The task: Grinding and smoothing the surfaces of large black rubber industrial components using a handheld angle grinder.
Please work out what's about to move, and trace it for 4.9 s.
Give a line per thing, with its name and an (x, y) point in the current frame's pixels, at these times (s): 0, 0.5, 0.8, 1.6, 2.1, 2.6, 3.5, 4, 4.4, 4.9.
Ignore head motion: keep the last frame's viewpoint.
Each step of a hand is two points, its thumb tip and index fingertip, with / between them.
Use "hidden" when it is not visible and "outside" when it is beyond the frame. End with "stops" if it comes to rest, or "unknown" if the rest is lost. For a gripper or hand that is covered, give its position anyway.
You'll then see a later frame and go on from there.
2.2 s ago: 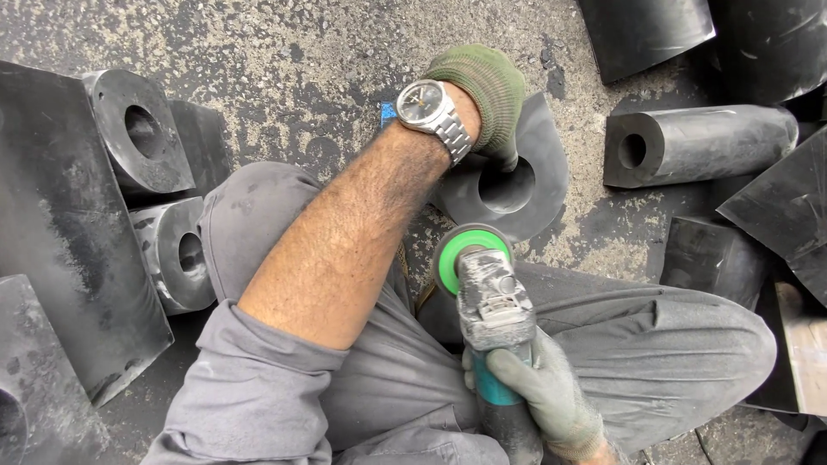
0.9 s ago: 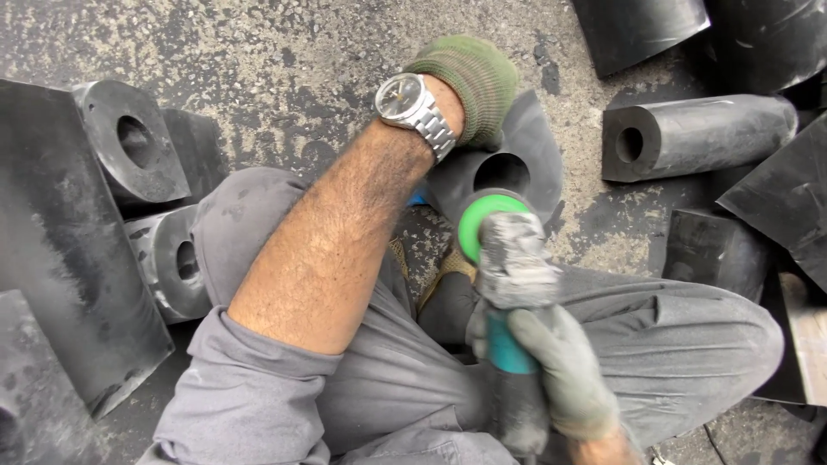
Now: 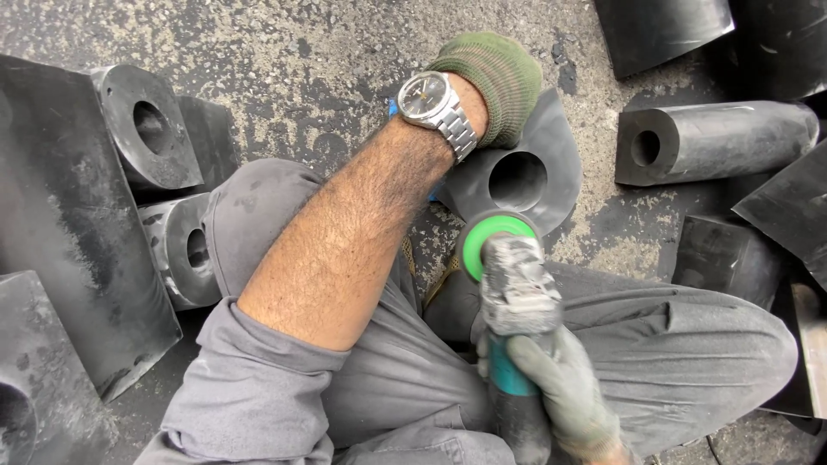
teal angle grinder with green disc: (517, 316) (544, 330) (551, 327) (677, 309) (718, 331) (699, 352) (699, 362) (666, 323) (617, 258) (431, 177)
black rubber D-shaped block with bore: (522, 171) (521, 173) (520, 171) (522, 155) (569, 165) (544, 174) (381, 131) (466, 135) (510, 131) (532, 153)
left hand: (504, 117)/(502, 92) (507, 132)/(500, 99) (508, 133)/(492, 102) (511, 104)/(505, 81) (572, 107)/(522, 78) (535, 153)/(573, 90) (285, 90)/(273, 72) (376, 85)/(393, 87) (420, 84)/(425, 85) (405, 200)/(401, 188)
right hand: (513, 341)/(490, 329) (552, 358)/(520, 330) (559, 356)/(523, 326) (710, 327)/(654, 279) (767, 348)/(695, 311) (740, 368)/(677, 326) (744, 372)/(677, 328) (696, 326)/(635, 301) (630, 259)/(584, 246) (421, 189)/(417, 169)

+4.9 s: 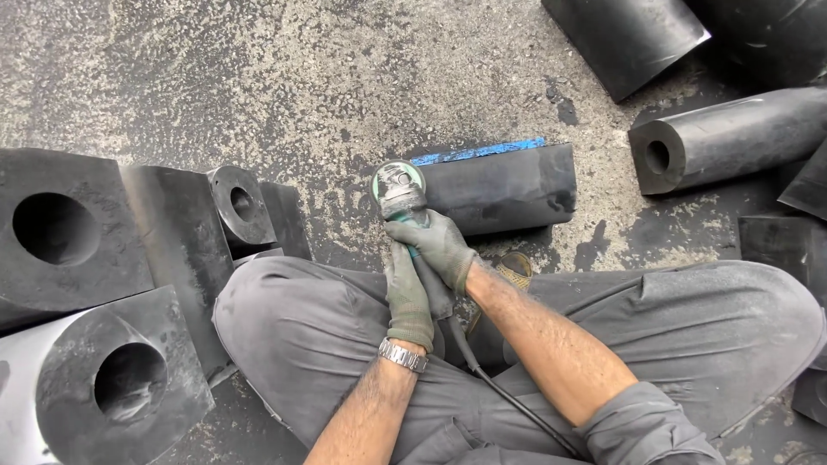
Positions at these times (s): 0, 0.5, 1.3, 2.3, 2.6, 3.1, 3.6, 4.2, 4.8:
teal angle grinder with green disc: (411, 226) (404, 227) (484, 202) (547, 208) (519, 216) (684, 220) outside outside outside
left hand: (393, 244)/(404, 244) (387, 243)/(400, 246) (475, 220)/(463, 222) (541, 228)/(518, 227) (516, 234)/(494, 237) (669, 261)/(631, 230) (726, 335)/(789, 346) outside outside
right hand: (390, 228)/(400, 223) (382, 226)/(398, 225) (469, 198)/(470, 201) (539, 204)/(532, 209) (512, 212)/(508, 218) (702, 206)/(662, 211) outside outside outside/(767, 437)

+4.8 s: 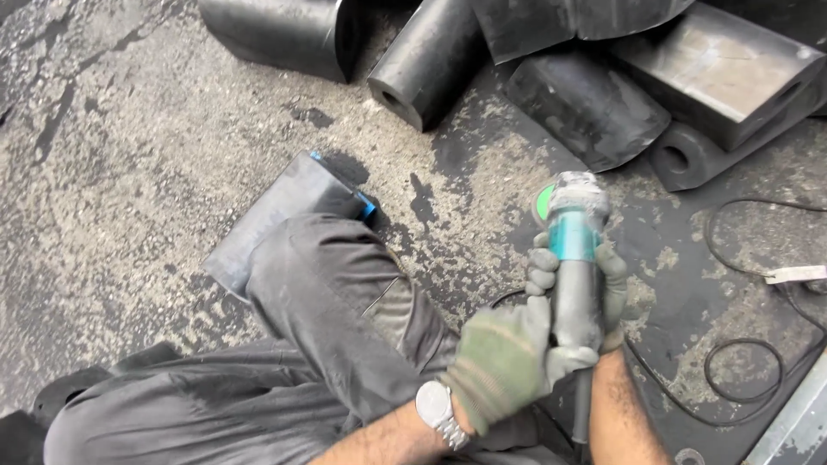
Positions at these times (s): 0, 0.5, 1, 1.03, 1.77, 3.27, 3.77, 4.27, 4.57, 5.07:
teal angle grinder with green disc: (575, 239) (580, 229) (540, 236) (540, 236) (529, 227) hidden hidden hidden hidden (214, 399)
black rubber D-shaped block with bore: (282, 220) (282, 220) (282, 220) (282, 220) (282, 220) (226, 188) (14, 377) outside outside outside
left hand: (594, 352)/(541, 317) (557, 338)/(528, 318) (327, 318)/(308, 288) (283, 309)/(267, 284) (197, 282)/(206, 279) (170, 199)/(223, 220) unknown
right hand: (606, 249)/(541, 241) (609, 243)/(546, 236) (507, 245)/(521, 239) (508, 249)/(527, 244) (501, 246)/(546, 231) unknown

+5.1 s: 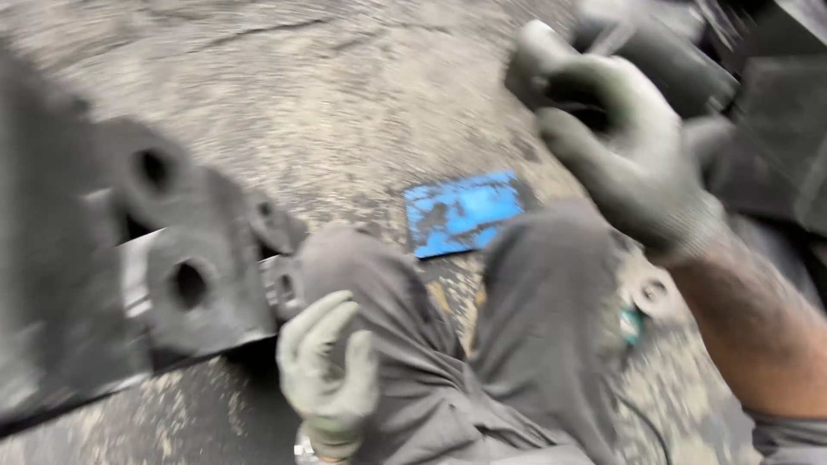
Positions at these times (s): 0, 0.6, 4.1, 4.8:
teal angle grinder with green disc: (638, 316) (611, 343) hidden hidden
low dark stool: hidden hidden (491, 461) (483, 407)
left hand: (366, 328)/(346, 307) (423, 213)/(423, 221) (225, 464)/(223, 461) (239, 326)/(244, 328)
right hand: (543, 124)/(546, 81) (594, 364)/(621, 368) (700, 365)/(704, 360) unknown

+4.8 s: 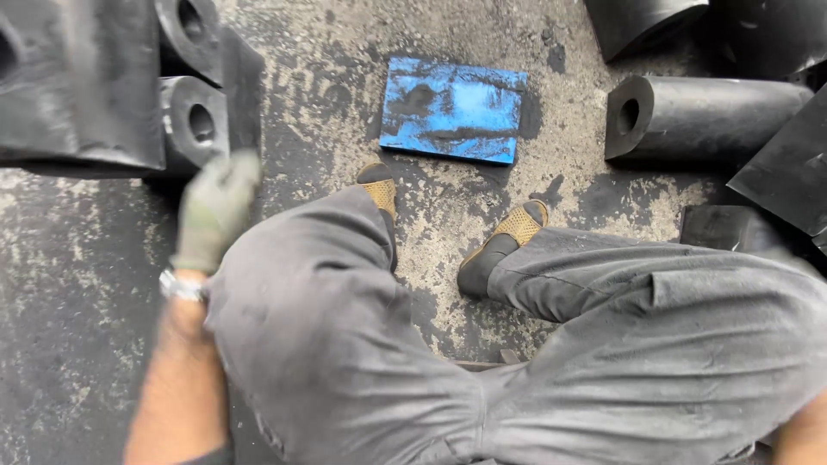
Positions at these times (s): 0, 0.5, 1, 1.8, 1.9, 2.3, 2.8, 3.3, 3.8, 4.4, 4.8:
worn blue rectangular plate: (452, 110) (452, 110) (439, 98) (476, 182) (476, 189) (468, 185) (455, 179) (465, 180) stops
black rubber D-shaped block with bore: (788, 174) (788, 174) (788, 174) (788, 174) (788, 174) (788, 174) (788, 174) (788, 174) (788, 174) (767, 166) (775, 157)
left hand: (246, 153)/(249, 156) (495, 16)/(477, 23) (471, 133)/(460, 131) (451, 106)/(430, 83) (452, 106)/(429, 82) (462, 108)/(432, 90) (459, 131)/(444, 97) (464, 145)/(465, 108) (473, 168)/(472, 138) (441, 180)/(430, 157) (461, 175)/(451, 151)

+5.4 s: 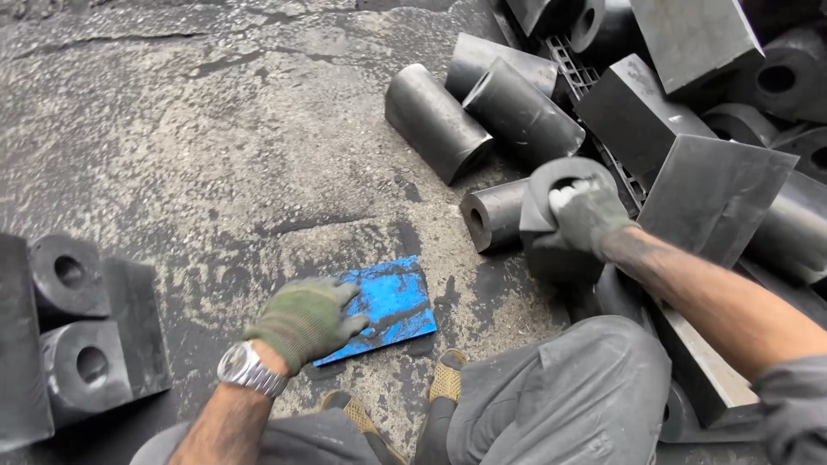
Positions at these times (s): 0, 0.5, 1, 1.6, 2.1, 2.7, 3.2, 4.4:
teal angle grinder with green disc: hidden hidden hidden hidden hidden (555, 396) (591, 365) (488, 336)
black rubber D-shaped block with bore: (566, 220) (372, 306) (348, 273) (349, 276) (363, 282) (354, 277) (353, 295) (336, 311)
left hand: (366, 319)/(349, 298) (376, 277)/(348, 273) (354, 267)/(325, 263) (342, 254)/(326, 247) (358, 274)/(338, 245) (384, 311)/(357, 295) (394, 325)/(360, 297) outside/(440, 410)
right hand: (536, 249)/(566, 211) (405, 303)/(444, 265) (356, 322)/(377, 270) (353, 337)/(362, 294) (595, 331)/(612, 302) (536, 410)/(570, 407) (568, 371)/(571, 370) (472, 351)/(447, 330)

